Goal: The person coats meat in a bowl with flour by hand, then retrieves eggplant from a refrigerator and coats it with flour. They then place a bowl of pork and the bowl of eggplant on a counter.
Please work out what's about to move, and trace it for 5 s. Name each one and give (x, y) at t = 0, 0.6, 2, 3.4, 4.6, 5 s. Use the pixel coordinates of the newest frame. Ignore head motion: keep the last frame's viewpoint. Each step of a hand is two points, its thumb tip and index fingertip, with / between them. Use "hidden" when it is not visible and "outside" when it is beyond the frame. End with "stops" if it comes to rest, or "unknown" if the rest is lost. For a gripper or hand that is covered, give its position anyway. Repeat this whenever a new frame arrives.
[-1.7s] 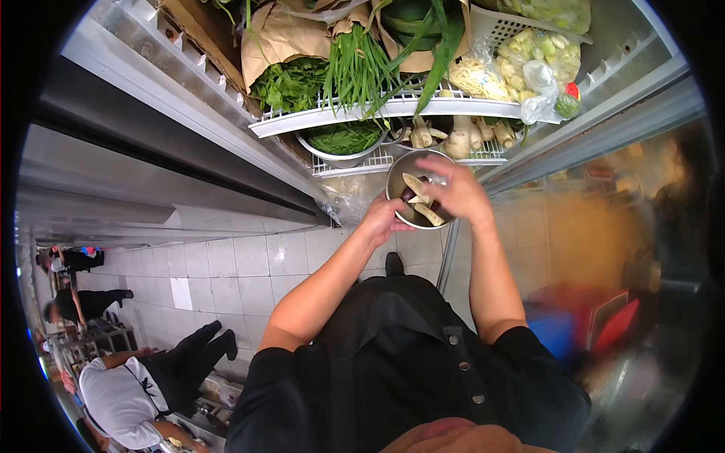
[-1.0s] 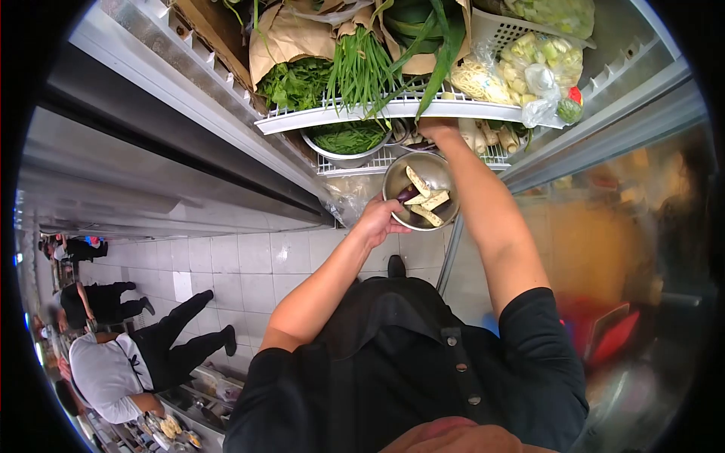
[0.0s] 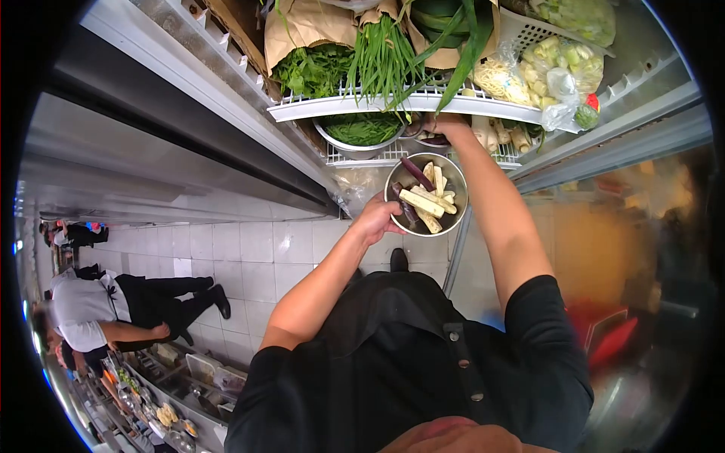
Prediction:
steel mixing bowl for eggplant: (426, 195) (415, 189) (408, 207) (395, 227) (408, 445) outside
cut eggplant strips: (425, 196) (415, 193) (408, 211) (393, 229) (407, 437) outside
glass refrigerator door: (589, 260) (589, 260) (589, 260) (589, 260) (612, 269) (492, 302)
left hand: (400, 207)/(405, 190) (393, 207)/(398, 188) (385, 219)/(390, 201) (370, 230)/(376, 212) (440, 386)/(447, 380) (393, 360)/(395, 352)
right hand: (421, 115)/(423, 103) (446, 113)/(450, 101) (460, 110)/(466, 106) (427, 221)/(432, 221) (401, 445)/(403, 445) outside

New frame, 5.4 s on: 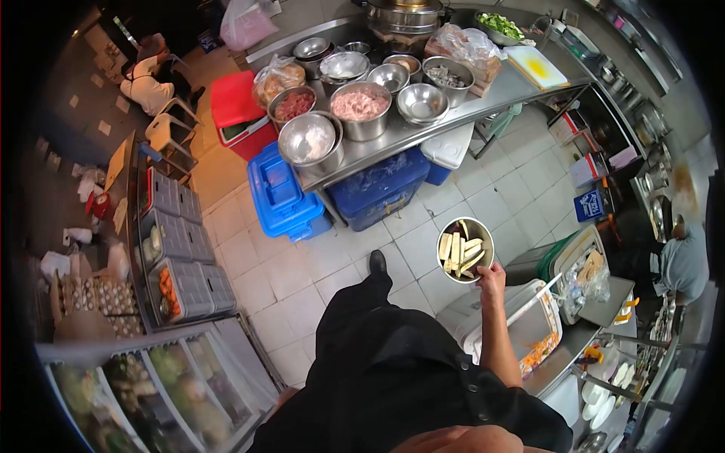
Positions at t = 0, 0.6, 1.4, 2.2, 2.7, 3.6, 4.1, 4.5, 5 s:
steel mixing bowl for eggplant: (464, 249) (515, 92) (508, 60) stops
cut eggplant strips: (461, 251) (514, 99) (511, 71) stops
block of pork belly: hidden hidden (454, 38) (458, 36) (466, 46) (483, 21) (437, 23) (400, 72) (390, 66)
small steel bowl: (387, 78) (387, 78) (389, 73) (382, 81) (383, 80) (387, 84) (394, 49) (398, 79) (388, 73)
metal spoon: hidden hidden (345, 54) (345, 54) (345, 54) (345, 54) (345, 54) (345, 54) (352, 41)
left hand: (306, 390)/(302, 387) (362, 127)/(359, 122) (405, 64)/(393, 69) (398, 71)/(384, 76) (396, 72)/(383, 73) (373, 70)/(370, 74) (394, 42)/(390, 38) (400, 75)/(394, 74) (390, 68)/(386, 69)
right hand: (480, 263)/(482, 262) (527, 121)/(530, 123) (512, 49)/(514, 48) (459, 34)/(448, 28) (455, 34)/(461, 38) (487, 12)/(475, 15) (443, 21)/(429, 9) (369, 32)/(364, 29) (356, 26)/(356, 24)

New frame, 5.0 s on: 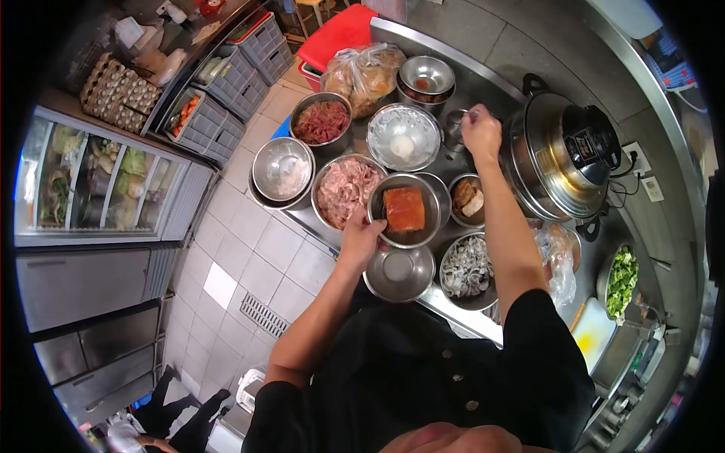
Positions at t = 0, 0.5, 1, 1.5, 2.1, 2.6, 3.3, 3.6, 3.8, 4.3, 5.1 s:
steel mixing bowl for eggplant: (548, 337) (548, 337) (548, 337) (548, 337) (573, 333) (494, 282) (158, 262) (130, 295) (123, 319) (119, 333) (116, 377)
cut eggplant strips: (541, 339) (541, 339) (541, 339) (541, 339) (572, 334) (497, 278) (156, 268) (126, 302) (120, 327) (117, 339) (115, 383)
block of pork belly: (404, 210) (428, 194) (416, 209) (374, 227) (366, 243) (242, 291) (167, 351) (160, 372) (160, 382) (135, 383) (133, 406)
small steel bowl: (403, 210) (428, 195) (415, 208) (366, 225) (361, 243) (243, 291) (168, 351) (162, 372) (161, 382) (136, 383) (133, 406)
metal spoon: (458, 120) (451, 204) (469, 128) hidden hidden hidden hidden hidden hidden hidden hidden
left hand: (384, 218)/(383, 212) (411, 203)/(405, 205) (394, 221)/(391, 215) (360, 251)/(357, 235) (345, 266)/(345, 253) (228, 315)/(225, 311) (167, 368)/(167, 367) (160, 384)/(161, 386) (160, 391)/(161, 393) (137, 391)/(139, 393) (134, 411)/(135, 412)
right hand: (467, 115)/(473, 112) (490, 201)/(489, 204) (484, 123)/(491, 124) (575, 331)/(579, 335) (566, 349)/(571, 344) (518, 298)/(520, 272) (159, 265)/(157, 262) (123, 294)/(122, 294) (115, 319)/(114, 320) (112, 334)/(111, 333) (110, 377)/(110, 378)

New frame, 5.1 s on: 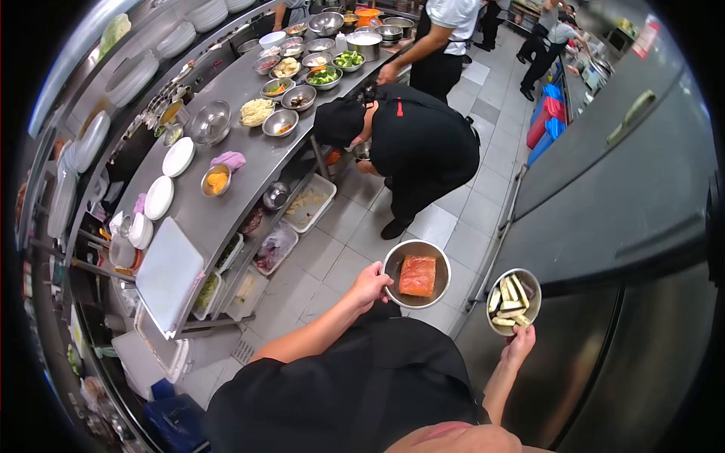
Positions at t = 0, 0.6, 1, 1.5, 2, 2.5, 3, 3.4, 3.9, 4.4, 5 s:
steel mixing bowl for eggplant: (513, 301) (533, 240) (521, 215) (508, 241) (491, 223) (510, 229) (525, 179) (519, 125) (495, 77) (463, 48) (406, 9)
cut eggplant strips: (510, 302) (530, 244) (518, 219) (505, 245) (487, 228) (507, 230) (523, 181) (517, 127) (494, 80) (463, 49) (407, 10)
block of pork belly: (417, 275) (339, 141) (243, 88) (243, 93) (257, 84) stops
small steel bowl: (416, 274) (338, 141) (241, 89) (242, 93) (256, 84) stops
left hand: (393, 276)/(386, 273) (322, 151)/(317, 146) (235, 95)/(234, 97) (238, 93)/(238, 94) (234, 87)/(231, 87) (317, 157)/(315, 161) (356, 248)/(351, 255) (408, 226)/(407, 232) (434, 216)/(437, 219) (504, 178)/(507, 182) (450, 134)/(452, 137)
right hand: (518, 323)/(519, 320) (538, 256)/(538, 252) (520, 229)/(521, 225) (502, 253)/(503, 256) (484, 237)/(489, 235) (511, 244)/(513, 240) (535, 192)/(535, 191) (530, 134)/(529, 131) (506, 82)/(505, 81) (473, 51)/(474, 52) (415, 11)/(415, 12)

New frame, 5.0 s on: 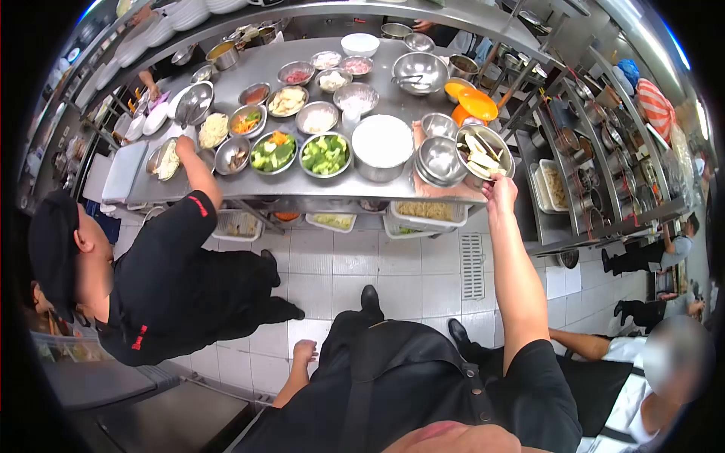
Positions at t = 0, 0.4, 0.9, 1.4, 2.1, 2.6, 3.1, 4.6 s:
steel mixing bowl for eggplant: (484, 153) (485, 103) (485, 98) (485, 98) (477, 90) (433, 92) (421, 95) (344, 125)
cut eggplant strips: (483, 156) (485, 104) (485, 100) (485, 100) (476, 92) (434, 95) (420, 96) (345, 128)
translucent squeeze bottle: (351, 120) (351, 120) (351, 120) (348, 111) (430, 57) (397, 56) (372, 73) (346, 93)
left hand: (317, 340)/(317, 343) (324, 253)/(322, 252) (358, 127)/(335, 120) (363, 111)/(349, 108) (455, 64)/(458, 62) (431, 65)/(429, 66) (377, 84)/(368, 67) (329, 135)/(326, 135)
right hand: (493, 171)/(493, 171) (492, 114)/(492, 115) (506, 117)/(504, 119) (510, 111)/(508, 113) (493, 98)/(492, 100) (454, 97)/(457, 100) (444, 101)/(447, 103) (462, 103)/(463, 102)

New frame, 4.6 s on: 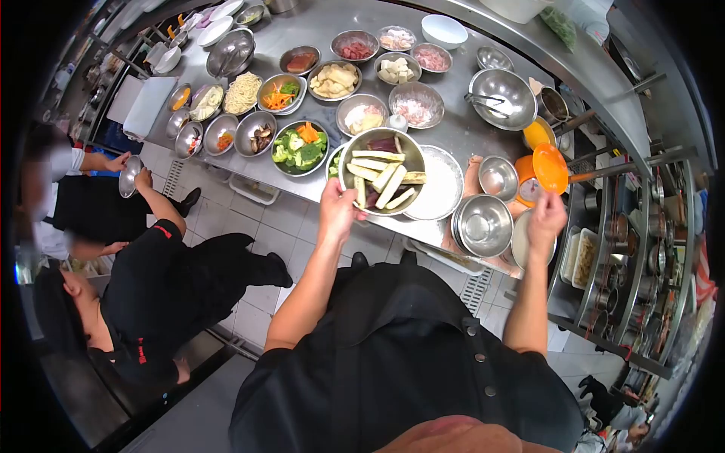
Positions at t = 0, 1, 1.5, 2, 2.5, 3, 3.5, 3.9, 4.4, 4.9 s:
steel mixing bowl for eggplant: (382, 171) (398, 168) (431, 166) (425, 144) (422, 151) (384, 148) (379, 157) (415, 152) stops
cut eggplant strips: (382, 176) (393, 173) (422, 167) (416, 146) (408, 148) (386, 151) (380, 161) (406, 155) stops
left hand: (356, 186)/(354, 181) (370, 178)/(367, 178) (407, 172)/(401, 171) (398, 154)/(398, 146) (396, 155)/(393, 153) (359, 157)/(358, 152) (352, 167)/(352, 162) (392, 159)/(388, 156) stops
right hand: (535, 195)/(536, 192) (437, 161)/(436, 148) (435, 164)/(433, 138) (432, 157)/(441, 125) (415, 157)/(425, 123) (438, 156)/(446, 134) (443, 169)/(438, 158) (418, 175)/(421, 133) (419, 173)/(413, 130) (424, 156)/(421, 129)

